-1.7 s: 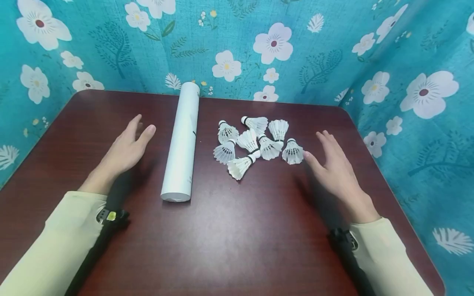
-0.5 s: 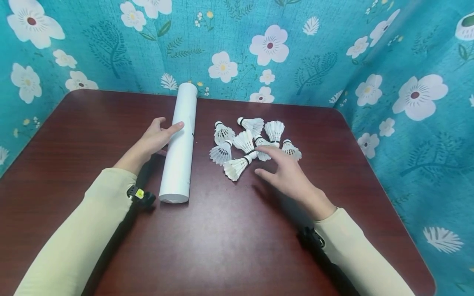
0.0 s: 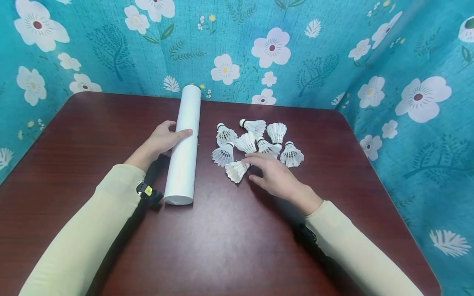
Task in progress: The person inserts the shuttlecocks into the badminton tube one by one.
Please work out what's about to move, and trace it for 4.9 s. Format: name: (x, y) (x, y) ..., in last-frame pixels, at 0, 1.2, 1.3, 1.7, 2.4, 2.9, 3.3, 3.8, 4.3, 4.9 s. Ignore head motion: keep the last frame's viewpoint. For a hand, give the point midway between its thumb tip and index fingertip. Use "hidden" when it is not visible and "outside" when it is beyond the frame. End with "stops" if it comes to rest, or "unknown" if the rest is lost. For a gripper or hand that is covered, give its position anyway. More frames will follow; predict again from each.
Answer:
white badminton tube: (185, 144) (182, 134) (181, 132) (182, 122) (183, 128) (179, 130) (179, 130) (181, 131) (180, 131) (176, 123)
cream-white feather shuttlecock: (238, 170) (238, 169) (239, 164) (251, 148) (276, 135) (291, 121) (295, 112) (290, 106) (287, 102) (294, 100)
left hand: (186, 127) (185, 118) (185, 116) (186, 113) (181, 129) (177, 134) (176, 134) (177, 135) (177, 135) (175, 124)
right hand: (250, 170) (247, 167) (249, 165) (260, 155) (276, 144) (288, 128) (293, 118) (287, 112) (284, 108) (290, 107)

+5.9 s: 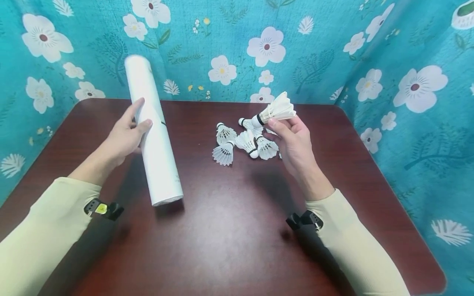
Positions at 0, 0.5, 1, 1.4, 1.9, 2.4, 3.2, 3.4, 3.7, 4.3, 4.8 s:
white badminton tube: (153, 130) (157, 148) (150, 150) (148, 150) (158, 132) (170, 133) (167, 128) (164, 126) (163, 128) (159, 128) (153, 131)
cream-white feather shuttlecock: (277, 110) (271, 115) (276, 118) (277, 119) (279, 112) (273, 104) (243, 97) (236, 90) (237, 100) hidden hidden
left hand: (150, 107) (155, 124) (158, 149) (154, 153) (167, 135) (181, 136) (177, 131) (172, 128) (171, 131) (165, 133) (158, 135)
right hand: (275, 117) (269, 122) (274, 124) (275, 125) (277, 119) (270, 112) (253, 113) (261, 120) (260, 121) (247, 133) (236, 163)

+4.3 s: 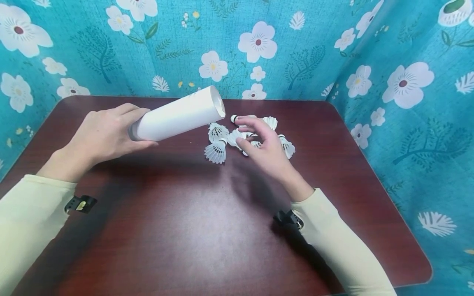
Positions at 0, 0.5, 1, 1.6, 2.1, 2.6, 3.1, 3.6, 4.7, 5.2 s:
white badminton tube: (148, 127) (142, 131) (144, 132) (143, 132) (140, 131) (143, 134) (148, 133) (153, 134) (142, 135) (147, 136)
bluish-white shuttlecock: (216, 151) (216, 151) (215, 150) (217, 144) (235, 130) (253, 120) (255, 114) (237, 119) (221, 118) (224, 117)
left hand: (154, 132) (147, 134) (149, 136) (149, 136) (146, 135) (152, 137) (159, 137) (164, 137) (155, 138) (160, 139)
right hand: (239, 132) (229, 161) (225, 165) (228, 155) (246, 132) (268, 120) (272, 115) (246, 122) (231, 122) (225, 136)

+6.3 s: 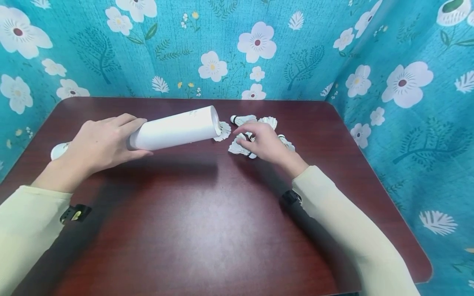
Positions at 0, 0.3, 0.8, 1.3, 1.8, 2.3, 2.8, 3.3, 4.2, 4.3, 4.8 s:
white badminton tube: (136, 138) (136, 139) (136, 139) (136, 139) (135, 138) (140, 139) (145, 138) stops
white feather shuttlecock: (238, 146) (238, 146) (240, 147) (242, 149) (244, 138) (251, 118) (249, 118) (236, 121) (226, 121) (226, 121) hidden
left hand: (150, 141) (150, 142) (151, 142) (151, 142) (149, 142) (155, 143) (159, 142) stops
right hand: (239, 137) (237, 143) (239, 144) (245, 146) (256, 138) (269, 119) (264, 122) (247, 127) (232, 131) (232, 131) (228, 134)

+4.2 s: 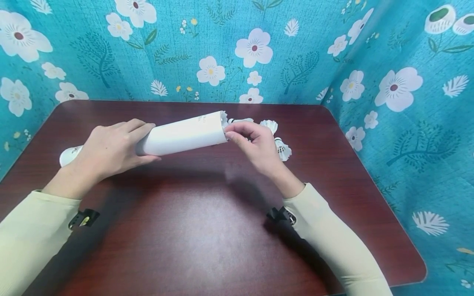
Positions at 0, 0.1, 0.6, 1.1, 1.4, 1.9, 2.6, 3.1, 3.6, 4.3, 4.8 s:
white badminton tube: (144, 141) (145, 141) (146, 143) (139, 143) (140, 142) (141, 143) (144, 144) (144, 143) (147, 143) (151, 145) (153, 145)
white feather shuttlecock: (283, 150) (283, 150) (283, 150) (283, 150) (283, 150) (283, 150) (281, 151) (288, 146) (285, 139) (260, 135) (236, 137)
right hand: (230, 133) (230, 133) (226, 136) (239, 135) (254, 140) (288, 141) (296, 147) (305, 140) (301, 134) (275, 132) (250, 135)

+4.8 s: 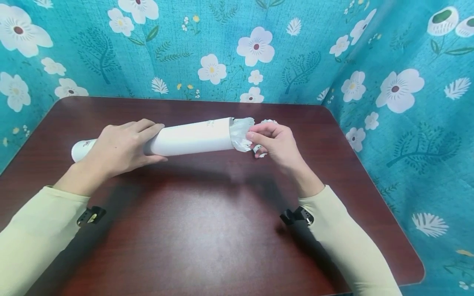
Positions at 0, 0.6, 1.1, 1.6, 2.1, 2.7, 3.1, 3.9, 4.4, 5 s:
white badminton tube: (154, 142) (155, 143) (155, 143) (146, 145) (142, 144) (147, 143) stops
white feather shuttlecock: (260, 150) (260, 150) (260, 150) (260, 150) (260, 150) (260, 145) (259, 145) (261, 136) (255, 136) (238, 140)
left hand: (167, 145) (169, 146) (170, 146) (161, 147) (157, 147) (161, 148) stops
right hand: (252, 134) (239, 134) (237, 134) (255, 126) (280, 133) (275, 143) (274, 142) (277, 138) (271, 138) (251, 141)

